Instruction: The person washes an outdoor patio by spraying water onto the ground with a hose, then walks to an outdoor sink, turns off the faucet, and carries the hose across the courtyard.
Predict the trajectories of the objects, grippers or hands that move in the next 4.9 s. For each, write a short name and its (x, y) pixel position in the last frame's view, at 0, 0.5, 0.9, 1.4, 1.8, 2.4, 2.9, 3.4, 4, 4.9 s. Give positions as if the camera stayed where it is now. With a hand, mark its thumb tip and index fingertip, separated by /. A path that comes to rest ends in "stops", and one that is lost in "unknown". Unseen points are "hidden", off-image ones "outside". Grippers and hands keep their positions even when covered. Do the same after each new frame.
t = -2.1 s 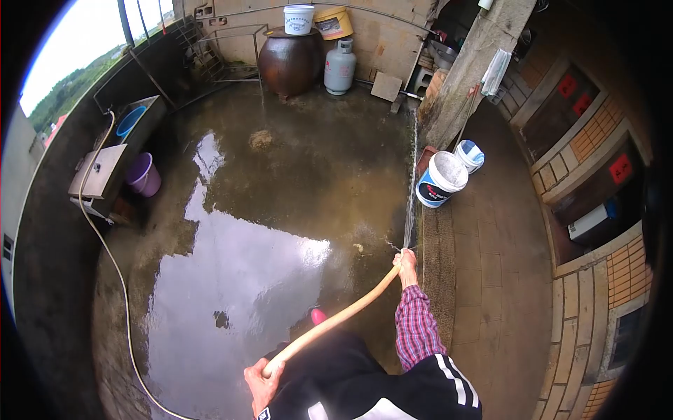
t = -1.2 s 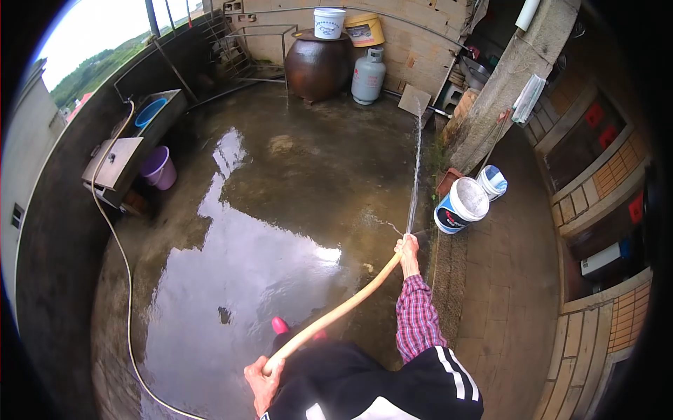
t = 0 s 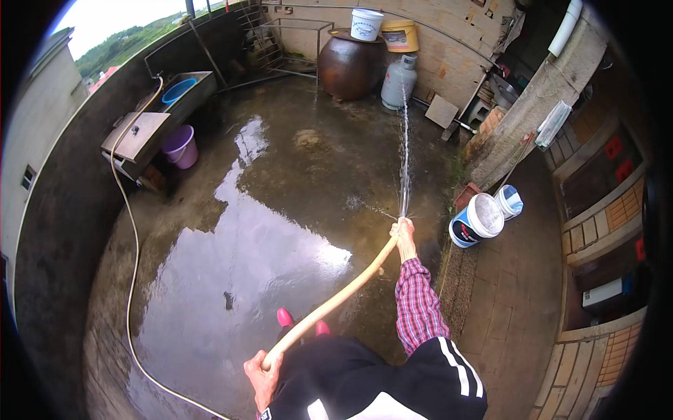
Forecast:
beige water hose: (330, 306) (326, 306) (320, 305) (297, 298) (288, 290) (291, 289) (264, 282) (255, 283) (252, 286) (264, 282)
left hand: (278, 357)/(267, 367) (274, 359)/(263, 369) (270, 362)/(260, 371) (254, 362)/(247, 375) (243, 357)/(237, 371) unknown
right hand: (403, 217)/(401, 218) (401, 218)/(399, 218) (385, 206)/(385, 207) (351, 196)/(349, 196) (342, 185)/(340, 185) (332, 182)/(332, 183) (310, 179)/(309, 180) (297, 180)/(295, 181) (284, 183)/(284, 186) (334, 199)/(334, 201)

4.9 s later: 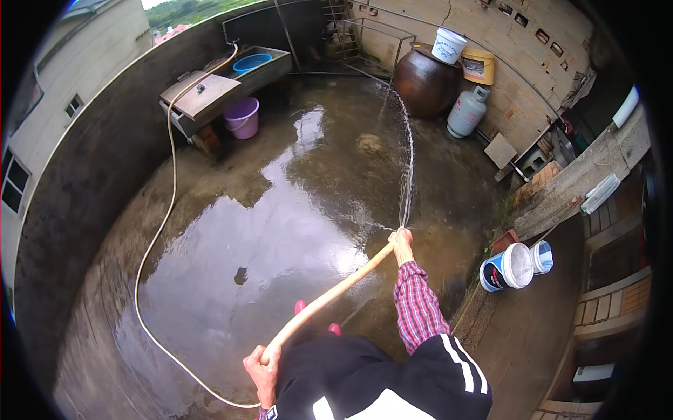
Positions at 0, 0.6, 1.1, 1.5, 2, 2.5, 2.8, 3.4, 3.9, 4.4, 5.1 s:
beige water hose: (329, 296) (344, 306) (360, 309) (373, 320) (383, 328) (383, 339) (370, 349) (360, 345) (326, 351) (293, 350) (227, 340)
left hand: (276, 349)/(266, 361) (292, 351)/(282, 361) (304, 350)/(290, 361) (317, 355)/(303, 363) (330, 360)/(317, 368) (338, 368)/(324, 375) (331, 383)/(318, 387) (319, 384)/(310, 382) (283, 397)/(275, 400) (249, 402)/(243, 404) (178, 389)/(175, 394)
right hand: (400, 228)/(399, 230) (422, 245)/(421, 248) (442, 254)/(440, 257) (453, 275)/(451, 277) (461, 293)/(460, 295) (460, 292)/(459, 295) (429, 281)/(428, 284) (420, 269)/(417, 271) (370, 254)/(368, 258) (337, 241)/(335, 245) (284, 227)/(283, 231)

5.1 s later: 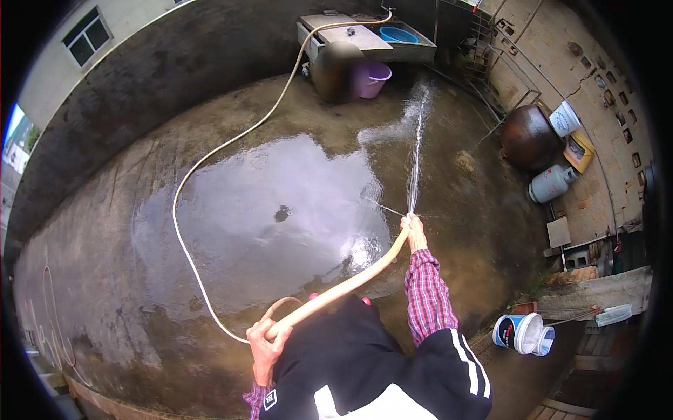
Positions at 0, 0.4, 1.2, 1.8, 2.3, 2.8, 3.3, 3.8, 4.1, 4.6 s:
beige water hose: (339, 291) (306, 271) (318, 233) (316, 211) (340, 206) (342, 209) (352, 203) (360, 211) (362, 216) (365, 213)
left hand: (288, 330)/(278, 332) (254, 320)/(244, 327) (275, 271)/(263, 283) (275, 251)/(265, 263) (293, 240)/(285, 243) (297, 241)/(290, 240) (300, 241)/(292, 236) (309, 237)/(299, 240) (315, 236)/(303, 239) (315, 237)/(303, 242)
right hand: (410, 212)/(408, 215) (363, 188)/(361, 191) (356, 175)/(355, 177) (362, 156)/(359, 157) (392, 155)/(389, 157) (392, 155)/(391, 157) (412, 149)/(410, 151) (427, 165)/(426, 168) (431, 178)/(430, 181) (437, 177)/(435, 178)

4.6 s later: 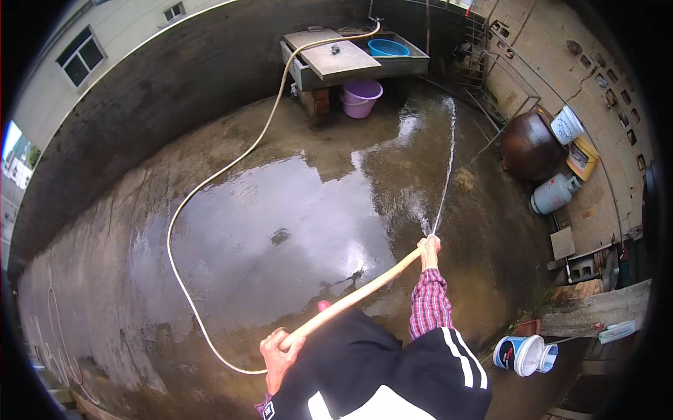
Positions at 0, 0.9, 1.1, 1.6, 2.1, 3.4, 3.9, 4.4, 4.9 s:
beige water hose: (354, 296) (330, 306) (328, 307) (259, 333) (211, 362) (138, 351) (128, 355) (115, 362) (93, 326)
left hand: (303, 340)/(292, 344) (296, 348)/(284, 356) (282, 355)/(273, 360) (207, 372)/(203, 378) (174, 405)/(179, 413) (118, 388)/(120, 393) (120, 397)/(122, 400) (117, 400)/(119, 401) (89, 355)/(90, 355)
right hand: (433, 234)/(431, 235) (370, 236)/(371, 240) (381, 236)/(382, 240) (335, 257)/(338, 263) (236, 256)/(240, 257) (134, 295)/(136, 295) (122, 316)/(121, 313) (106, 343)/(107, 342) (90, 307)/(91, 307)

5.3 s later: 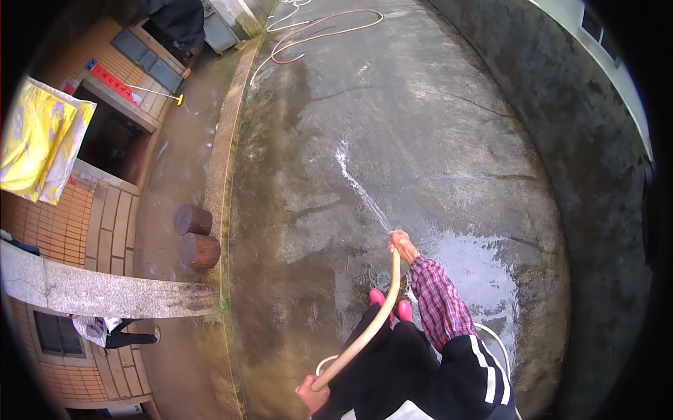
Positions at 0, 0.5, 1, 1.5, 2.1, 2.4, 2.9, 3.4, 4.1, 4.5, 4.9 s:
beige water hose: (370, 331) (349, 253) (373, 180) (381, 139) (343, 86) (335, 77) (334, 74) (328, 59) (341, 61) (353, 62) (349, 72)
left hand: (322, 377)/(319, 384) (314, 328)/(309, 329) (347, 229)/(344, 237) (356, 200)/(355, 208) (326, 129)/(328, 136) (322, 111)/(326, 117) (325, 87)/(330, 92) (322, 70)/(325, 75) (322, 74)/(323, 80) (329, 64)/(328, 70) (319, 101)/(319, 107)
right hand: (392, 234)/(393, 234) (368, 161)/(368, 163) (388, 125)/(388, 127) (377, 87)/(378, 88) (337, 49)/(337, 50) (325, 50)/(326, 51) (319, 62)/(320, 63) (324, 45)/(324, 45) (361, 45)/(362, 45) (389, 53)/(390, 53) (369, 50)/(369, 50)

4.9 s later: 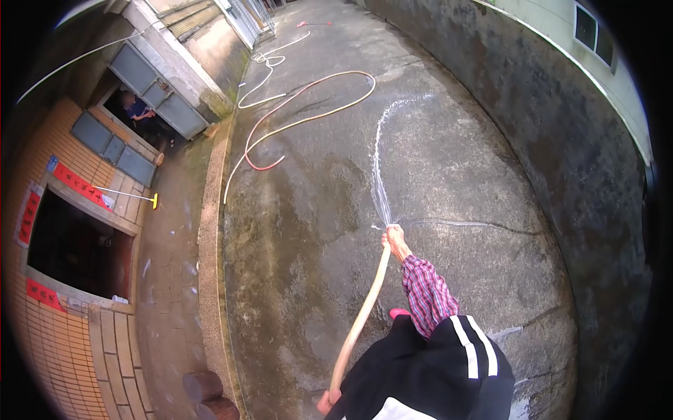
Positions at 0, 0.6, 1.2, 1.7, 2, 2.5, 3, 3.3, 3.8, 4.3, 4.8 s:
beige water hose: (363, 315) (352, 306) (396, 305) (387, 283) (378, 275) (384, 281) (384, 318) (376, 331) (383, 348) (394, 355) (396, 361)
left hand: (325, 390)/(327, 399) (320, 380)/(321, 392) (348, 366)/(344, 377) (361, 349)/(357, 364) (358, 349)/(360, 362) (354, 343)/(353, 356) (355, 382)/(353, 392) (342, 399)/(346, 407) (348, 405)/(349, 412) outside (370, 419)/outside
right hand: (389, 227)/(389, 226) (383, 212)/(383, 212) (457, 225)/(457, 225) (406, 193)/(407, 193) (372, 191)/(374, 193) (432, 216)/(433, 216) (417, 241)/(417, 242) (412, 254)/(412, 257) (433, 272)/(433, 271) (418, 270)/(420, 267) (427, 288)/(426, 289)

